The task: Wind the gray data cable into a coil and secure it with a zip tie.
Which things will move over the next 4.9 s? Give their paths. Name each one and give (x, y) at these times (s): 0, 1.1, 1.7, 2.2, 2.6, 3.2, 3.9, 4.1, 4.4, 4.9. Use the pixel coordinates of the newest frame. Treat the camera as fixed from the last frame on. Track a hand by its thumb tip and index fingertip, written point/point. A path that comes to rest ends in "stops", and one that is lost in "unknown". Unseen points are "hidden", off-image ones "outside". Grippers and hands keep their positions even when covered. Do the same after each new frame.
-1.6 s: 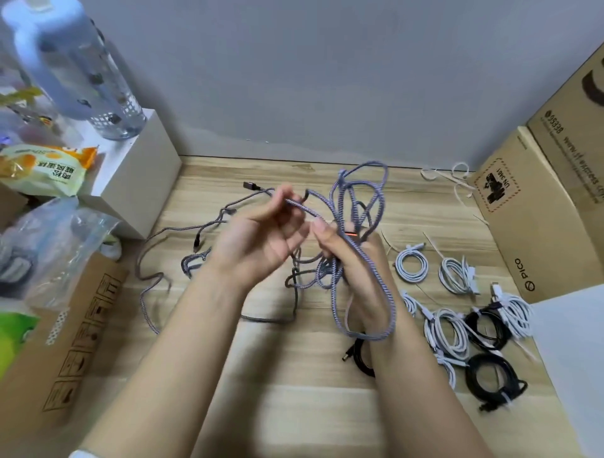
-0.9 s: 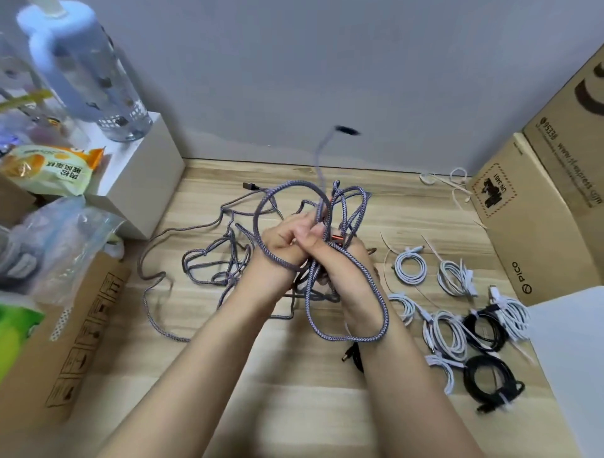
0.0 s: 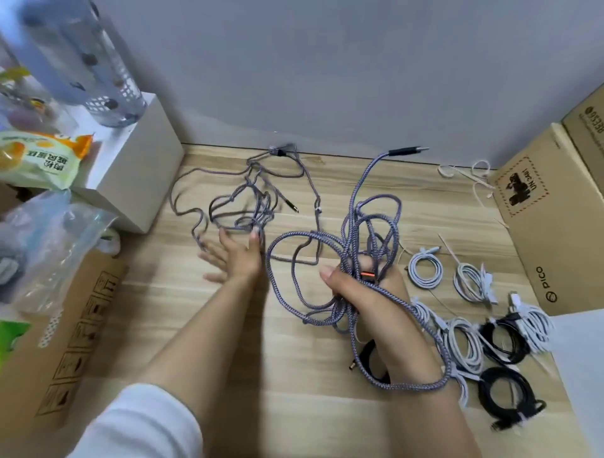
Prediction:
gray braided USB cable: (357, 269) (298, 349) (279, 352) (309, 378) (270, 377) (267, 364) (323, 410) (330, 419) (291, 368) (302, 426)
tangled gray braided cable: (243, 203) (249, 250) stops
left hand: (255, 232)/(223, 229) (202, 207)/(196, 260) (239, 243)/(251, 284) (309, 294)/(284, 347) (276, 253)/(320, 234) (300, 301)/(311, 274) (350, 339)/(364, 395) (347, 308)/(399, 310) (310, 257)/(326, 224) (354, 310)/(326, 380)
right hand: (330, 276)/(342, 293) (255, 350)/(283, 312) (317, 314)/(307, 287) (351, 274)/(342, 302) (263, 319)/(260, 349) (252, 358)/(266, 365) (334, 316)/(324, 327) (351, 291)/(314, 280) (293, 334)/(298, 377) (303, 366)/(337, 387)

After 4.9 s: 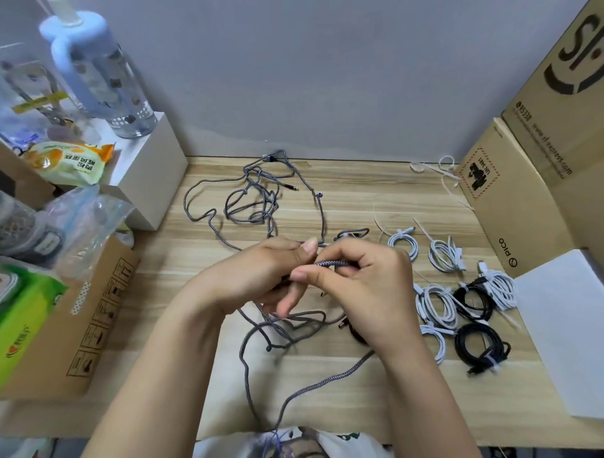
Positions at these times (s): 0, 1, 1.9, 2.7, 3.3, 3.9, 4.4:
gray braided USB cable: (288, 316) (268, 310) (294, 231) (297, 348) (283, 224) (307, 352) (295, 267)
left hand: (323, 237)/(306, 293) (302, 201)/(301, 183) (271, 163)/(292, 188) (325, 236)/(306, 298) (232, 144)/(269, 160) (327, 240)/(305, 288) (287, 246)/(260, 280)
right hand: (286, 271)/(309, 276) (273, 268)/(284, 301) (345, 238)/(334, 265) (297, 273)/(311, 299) (310, 261)/(311, 298) (298, 283)/(310, 309) (337, 257)/(334, 303)

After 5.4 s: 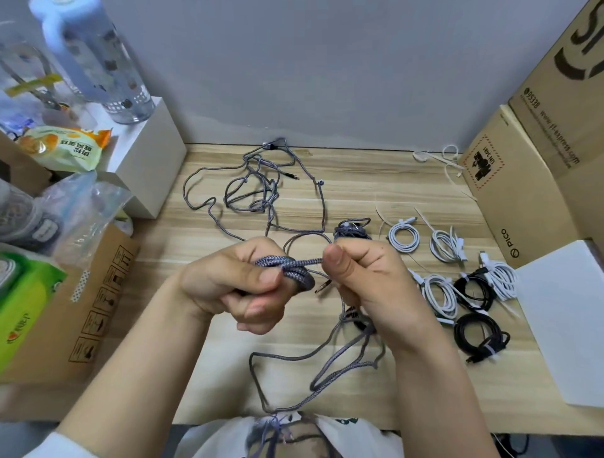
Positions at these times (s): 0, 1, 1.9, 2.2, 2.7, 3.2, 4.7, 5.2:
gray braided USB cable: (291, 270) (307, 274) (272, 197) (260, 192) (315, 265) (300, 231) (241, 189) (315, 242)
left hand: (296, 275)/(264, 297) (347, 284)/(303, 312) (240, 144)/(243, 155) (256, 159)/(274, 168) (338, 226)/(341, 290) (329, 251)/(314, 263) (205, 146)/(235, 141) (341, 233)/(352, 283)
right hand: (305, 250)/(339, 288) (313, 309)/(311, 290) (333, 243)/(327, 276) (303, 265)/(315, 305) (347, 231)/(363, 245) (351, 223)/(369, 274) (318, 275)/(316, 294) (328, 267)/(342, 294)

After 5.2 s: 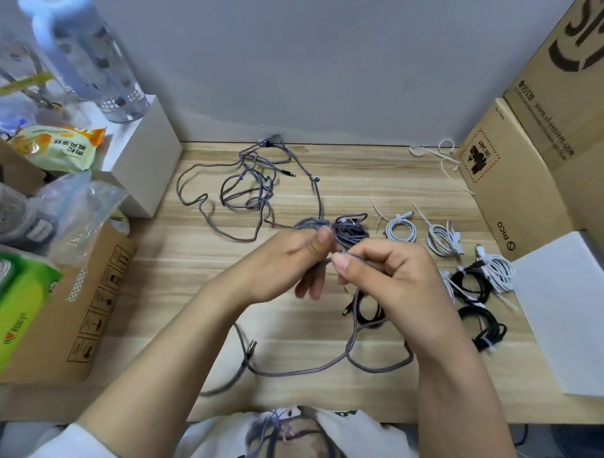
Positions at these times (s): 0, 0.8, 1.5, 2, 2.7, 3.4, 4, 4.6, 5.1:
gray braided USB cable: (311, 236) (299, 223) (282, 206) (303, 279) (258, 202) (288, 211) (290, 207) (283, 192) (273, 175)
left hand: (336, 227)/(349, 277) (297, 169)/(332, 167) (315, 220)/(316, 202) (312, 317)/(308, 312) (238, 150)/(260, 148) (317, 217)/(304, 226) (310, 207)/(321, 209) (307, 184)/(320, 190) (296, 164)/(309, 165)
right hand: (324, 261)/(339, 288) (311, 236)/(307, 262) (316, 285)/(333, 282) (339, 250)/(345, 265) (316, 272)/(317, 304) (382, 223)/(403, 268) (336, 226)/(324, 229) (346, 201)/(345, 198) (274, 285)/(267, 298)

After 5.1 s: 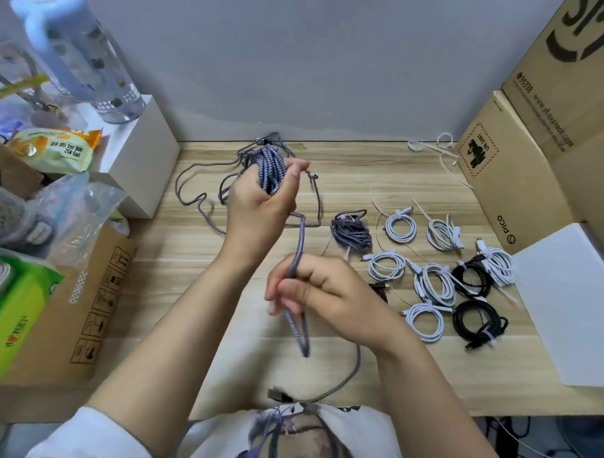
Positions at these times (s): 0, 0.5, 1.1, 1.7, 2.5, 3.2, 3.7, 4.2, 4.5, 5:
gray braided USB cable: (270, 172) (302, 243) (273, 186) (288, 214) (329, 255) (306, 250) (295, 240) (291, 222) (309, 249) (318, 269)
left hand: (294, 161)/(306, 162) (325, 276)/(305, 276) (251, 134)/(260, 148) (307, 196)/(304, 199) (351, 254)/(364, 263) (325, 207)/(334, 253) (299, 186)/(332, 252) (284, 179)/(322, 195) (323, 202)/(346, 239) (320, 202)/(354, 291)
right hand: (274, 282)/(267, 296) (469, 180)/(358, 216) (338, 232)/(340, 267) (318, 251)/(360, 277) (347, 210)/(344, 221) (304, 261)/(319, 280) (343, 225)/(336, 243) (303, 273)/(302, 275) (307, 267)/(312, 268) (313, 275)/(313, 221)

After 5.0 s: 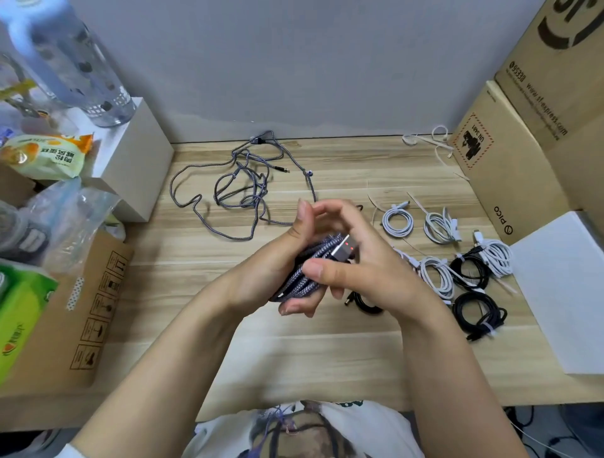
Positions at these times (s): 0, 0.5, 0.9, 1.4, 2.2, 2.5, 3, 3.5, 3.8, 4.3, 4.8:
gray braided USB cable: (311, 266) (336, 197) (337, 136) (330, 146) (323, 183) (317, 200) (295, 194) (328, 216) (334, 224) (324, 216) (337, 227)
white zip tie: (422, 140) (422, 140) (422, 140) (424, 134) (347, 144) (338, 190) (305, 249) (354, 197) (382, 283) (359, 339) (368, 358)
left hand: (310, 199)/(349, 288) (344, 149)/(350, 218) (359, 132)/(345, 156) (332, 141)/(327, 153) (330, 175)/(332, 196) (334, 197)/(325, 212) (328, 203)/(310, 191) (320, 236)/(327, 209) (318, 245)/(333, 221) (334, 236)/(326, 222) (350, 237)/(332, 228)
right hand: (306, 273)/(306, 218) (319, 160)/(327, 185) (329, 101)/(334, 133) (383, 147)/(391, 143) (338, 187)/(341, 182) (334, 219)/(329, 220) (306, 274)/(318, 265) (349, 238)/(309, 264) (301, 301)/(310, 283) (321, 259)/(322, 265) (334, 251)/(357, 276)

